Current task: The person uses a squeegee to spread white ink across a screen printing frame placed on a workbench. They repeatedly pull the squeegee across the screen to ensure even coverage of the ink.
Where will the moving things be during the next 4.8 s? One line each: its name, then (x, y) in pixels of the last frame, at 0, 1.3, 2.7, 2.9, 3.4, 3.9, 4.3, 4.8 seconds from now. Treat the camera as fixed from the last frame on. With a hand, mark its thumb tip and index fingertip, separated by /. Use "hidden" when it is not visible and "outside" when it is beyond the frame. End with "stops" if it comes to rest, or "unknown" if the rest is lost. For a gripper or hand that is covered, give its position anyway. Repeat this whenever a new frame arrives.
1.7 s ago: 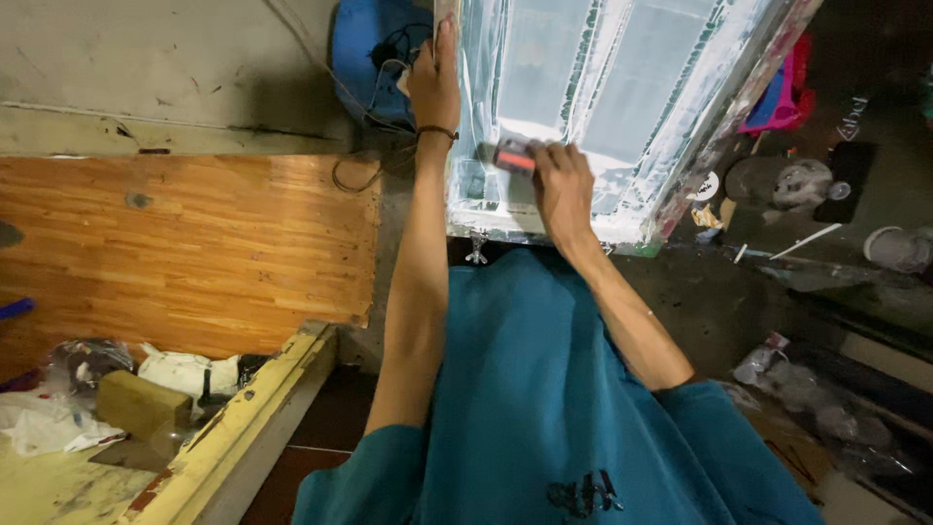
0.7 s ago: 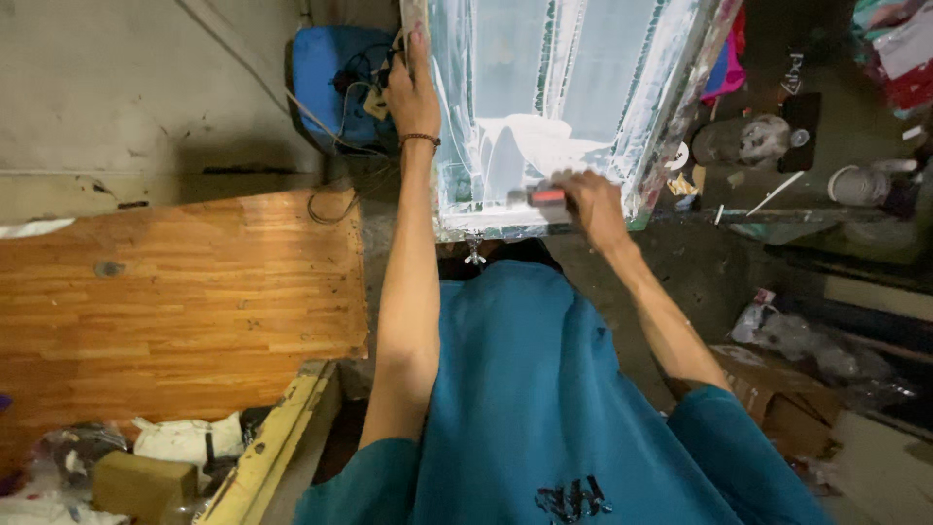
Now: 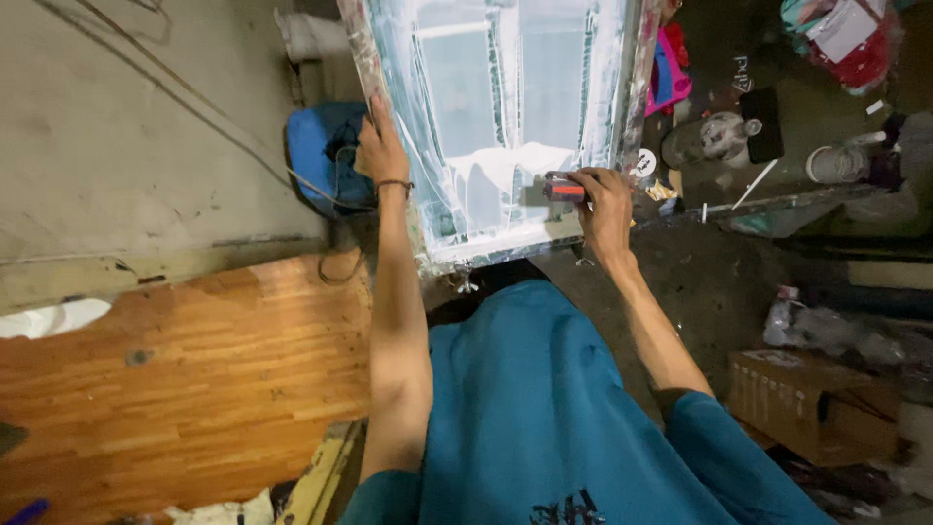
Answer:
red and dark squeegee: (583, 187) (567, 43) (536, 85) (540, 149) (481, 139) (471, 31) (449, 60) (487, 164)
screen printing frame: (510, 102) (500, 96) (489, 112) (487, 104) (514, 91) (522, 84) (501, 106) (498, 95)
left hand: (374, 103)/(387, 115) (366, 114)/(368, 106) (381, 104)/(392, 125) (375, 105)/(387, 122) (376, 98)/(387, 104) (383, 100)/(392, 113) (384, 100)/(398, 138) (379, 88)/(389, 114)
right hand: (585, 202)/(572, 171) (555, 44)/(551, 19) (528, 78)/(518, 81) (537, 150)/(524, 140) (472, 147)/(467, 146) (474, 38)/(439, 14) (441, 58)/(437, 58) (485, 174)/(470, 158)

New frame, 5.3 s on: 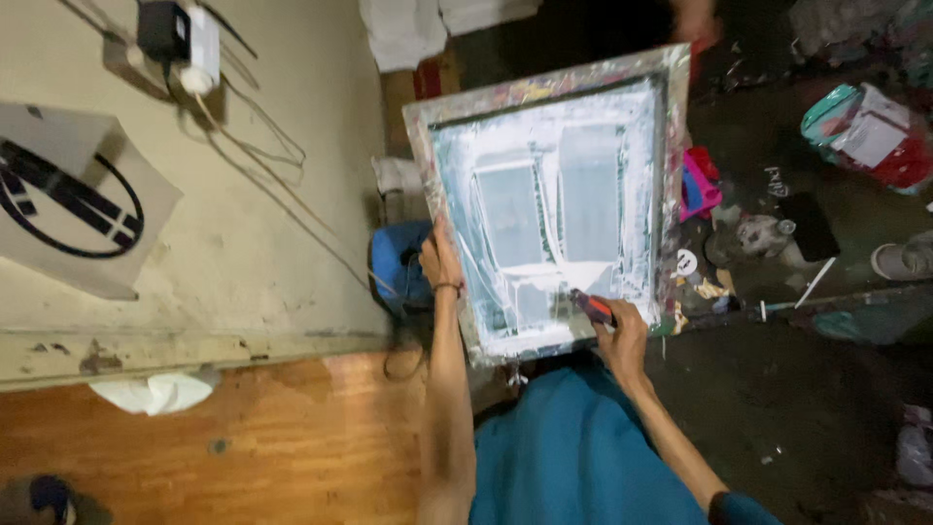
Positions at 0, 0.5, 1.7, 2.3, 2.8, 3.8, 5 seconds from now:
red and dark squeegee: (598, 309) (606, 309) (574, 231) (599, 269) (611, 273) (619, 296) (614, 211)
screen printing frame: (551, 209) (546, 220) (545, 218) (559, 216) (554, 218) (540, 213) (526, 216)
left hand: (436, 217)/(449, 233) (432, 232)/(441, 237) (429, 233)/(441, 243) (437, 236)/(446, 242) (438, 234)/(447, 242) (433, 232)/(443, 242) (422, 241)/(432, 249)
right hand: (594, 325)/(595, 298) (595, 321)/(602, 304) (564, 235)/(557, 225) (601, 276)/(582, 264) (612, 287)/(600, 263) (614, 295)/(603, 287) (612, 216)/(600, 200)

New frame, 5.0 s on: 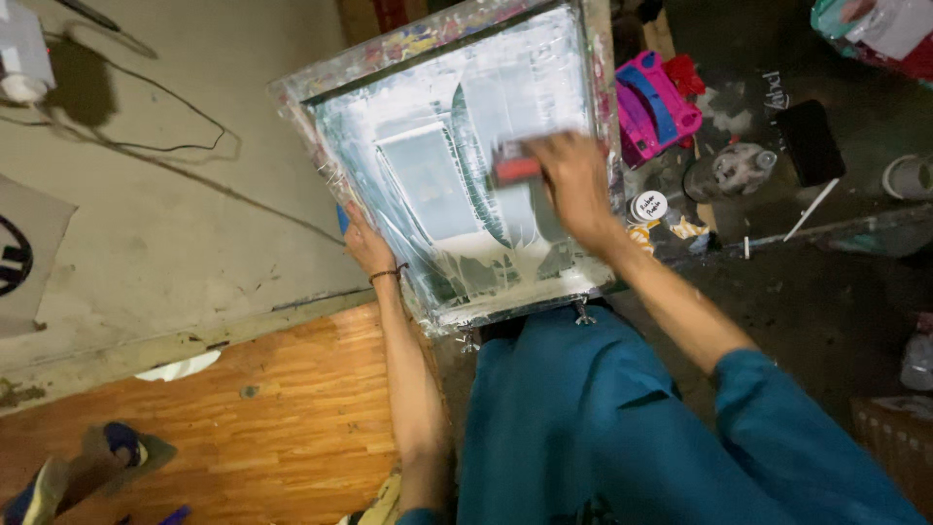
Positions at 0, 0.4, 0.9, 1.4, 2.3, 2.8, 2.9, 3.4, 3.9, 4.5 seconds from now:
red and dark squeegee: (545, 159) (522, 148) (544, 246) (547, 248) (557, 263) (553, 274) (553, 275) (553, 260) (560, 255) (565, 256)
screen printing frame: (466, 163) (463, 163) (458, 160) (468, 165) (453, 159) (448, 166) stops
right hand: (545, 165)/(527, 148) (512, 152)/(498, 135) (537, 247)/(526, 237) (549, 251)/(532, 238) (541, 264)/(554, 266) (535, 275)/(551, 276) (534, 278)/(550, 278) (534, 263)/(547, 264) (539, 253)/(552, 258) (545, 256)/(558, 258)

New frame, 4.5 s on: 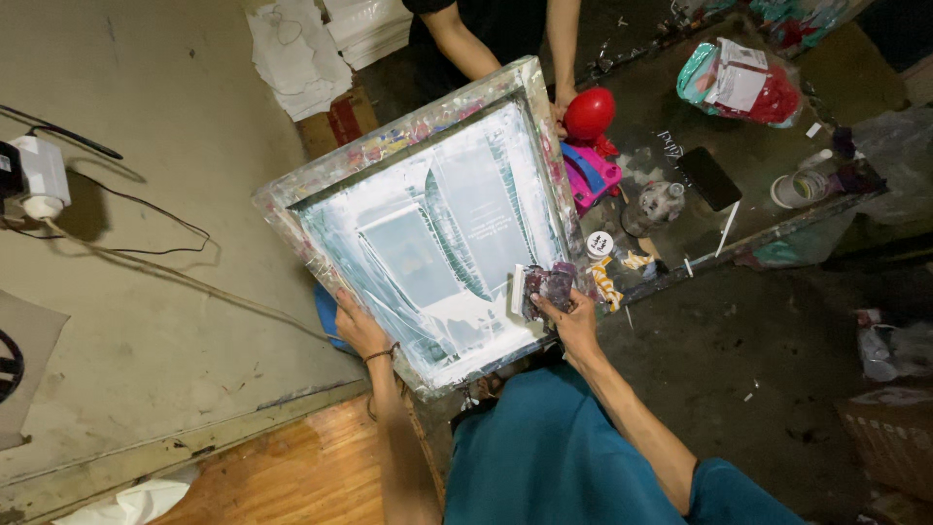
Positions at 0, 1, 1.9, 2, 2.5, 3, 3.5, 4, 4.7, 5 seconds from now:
red and dark squeegee: (547, 290) (550, 278) (476, 198) (480, 209) (525, 294) (462, 313) (400, 224) (428, 239) (525, 324) (519, 321)
screen printing frame: (434, 233) (448, 232) (458, 242) (455, 243) (452, 234) (455, 233) (460, 225) (462, 244) (457, 232) (456, 232)
left hand: (335, 291)/(357, 295) (338, 291)/(357, 293) (369, 272)/(369, 275) (367, 264)/(380, 279) (351, 266)/(360, 269) (345, 281)/(363, 280) (351, 280)/(357, 271) (370, 264)/(393, 285) (350, 271)/(369, 274) (346, 271)/(360, 270)
right hand: (529, 294)/(541, 294) (535, 289)/(547, 290) (469, 196)/(461, 198) (475, 206)/(468, 208) (526, 310)/(509, 290) (462, 316)/(452, 314) (405, 230)/(381, 214) (429, 239)/(422, 239) (526, 341)/(523, 315) (520, 335)/(504, 318)

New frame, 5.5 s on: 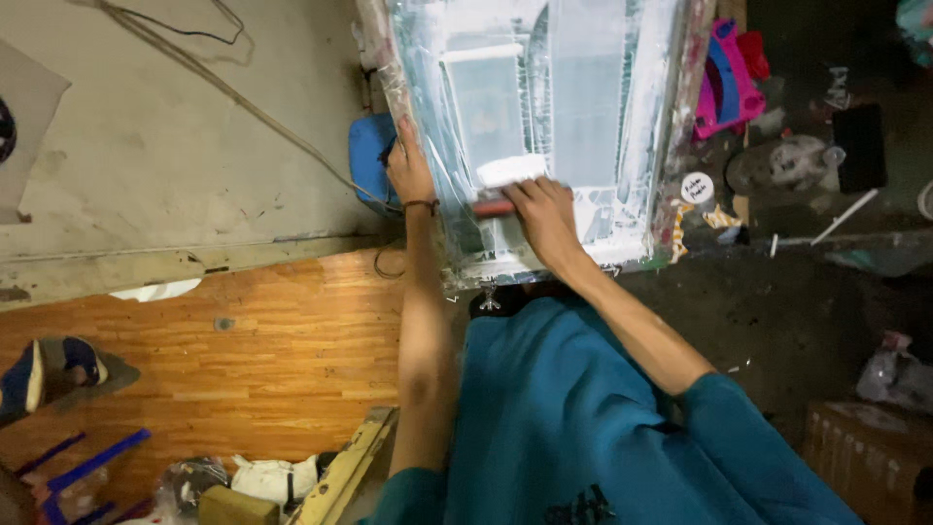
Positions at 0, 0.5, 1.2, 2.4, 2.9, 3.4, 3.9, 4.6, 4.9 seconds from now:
red and dark squeegee: (513, 198) (520, 209) (582, 239) (575, 251) (538, 251) (607, 227) (625, 209) (606, 51) (583, 72)
screen printing frame: (539, 114) (539, 115) (540, 114) (547, 142) (540, 138) (542, 136) (536, 114) (540, 116) (536, 128)
left hand: (402, 121)/(414, 125) (402, 122)/(408, 125) (402, 120)/(405, 123) (410, 140)/(429, 135) (410, 141)/(420, 123) (408, 133)/(422, 125) (403, 129)/(418, 124) (404, 133)/(407, 118) (425, 128)/(436, 155)
right hand: (509, 200)/(503, 191) (520, 213)/(516, 209) (580, 244)/(573, 240) (586, 270)/(560, 241) (549, 261)/(520, 241) (606, 243)/(586, 214) (624, 228)/(612, 199) (607, 74)/(595, 40) (583, 65)/(572, 63)

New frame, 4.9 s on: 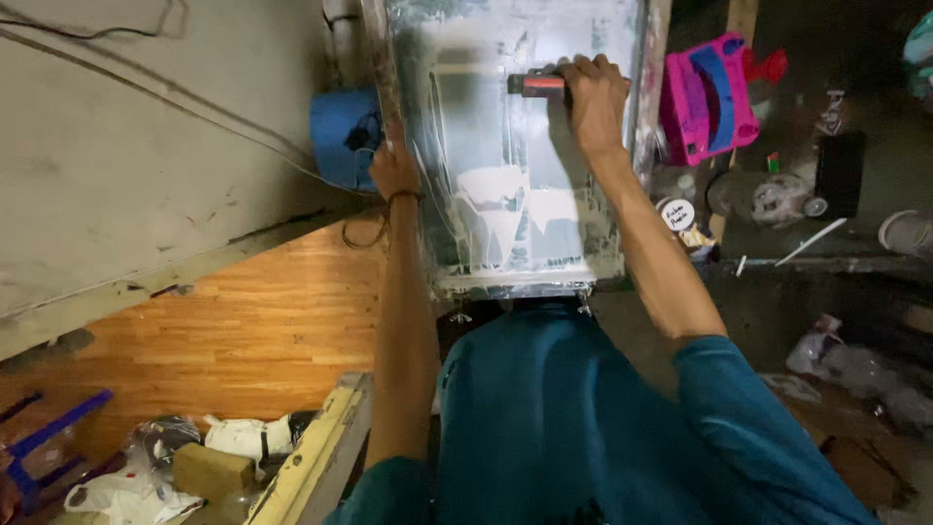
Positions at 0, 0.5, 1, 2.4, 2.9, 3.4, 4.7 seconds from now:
red and dark squeegee: (573, 85) (552, 211) (472, 127) (538, 269) (558, 285) (585, 265) (452, 39)
screen printing frame: (518, 131) (520, 133) (544, 160) (529, 159) (523, 145) (505, 117) (542, 136)
left hand: (393, 128)/(406, 152) (389, 120)/(410, 141) (377, 174)/(389, 160) (367, 164)/(389, 158) (360, 162)/(380, 148) (361, 133)/(371, 123) (375, 142)/(380, 131)
right hand: (574, 77)/(562, 72) (551, 224)/(543, 208) (475, 122)/(450, 109) (530, 278)/(529, 254) (547, 293)/(555, 273) (574, 276)/(583, 259) (434, 67)/(467, 34)

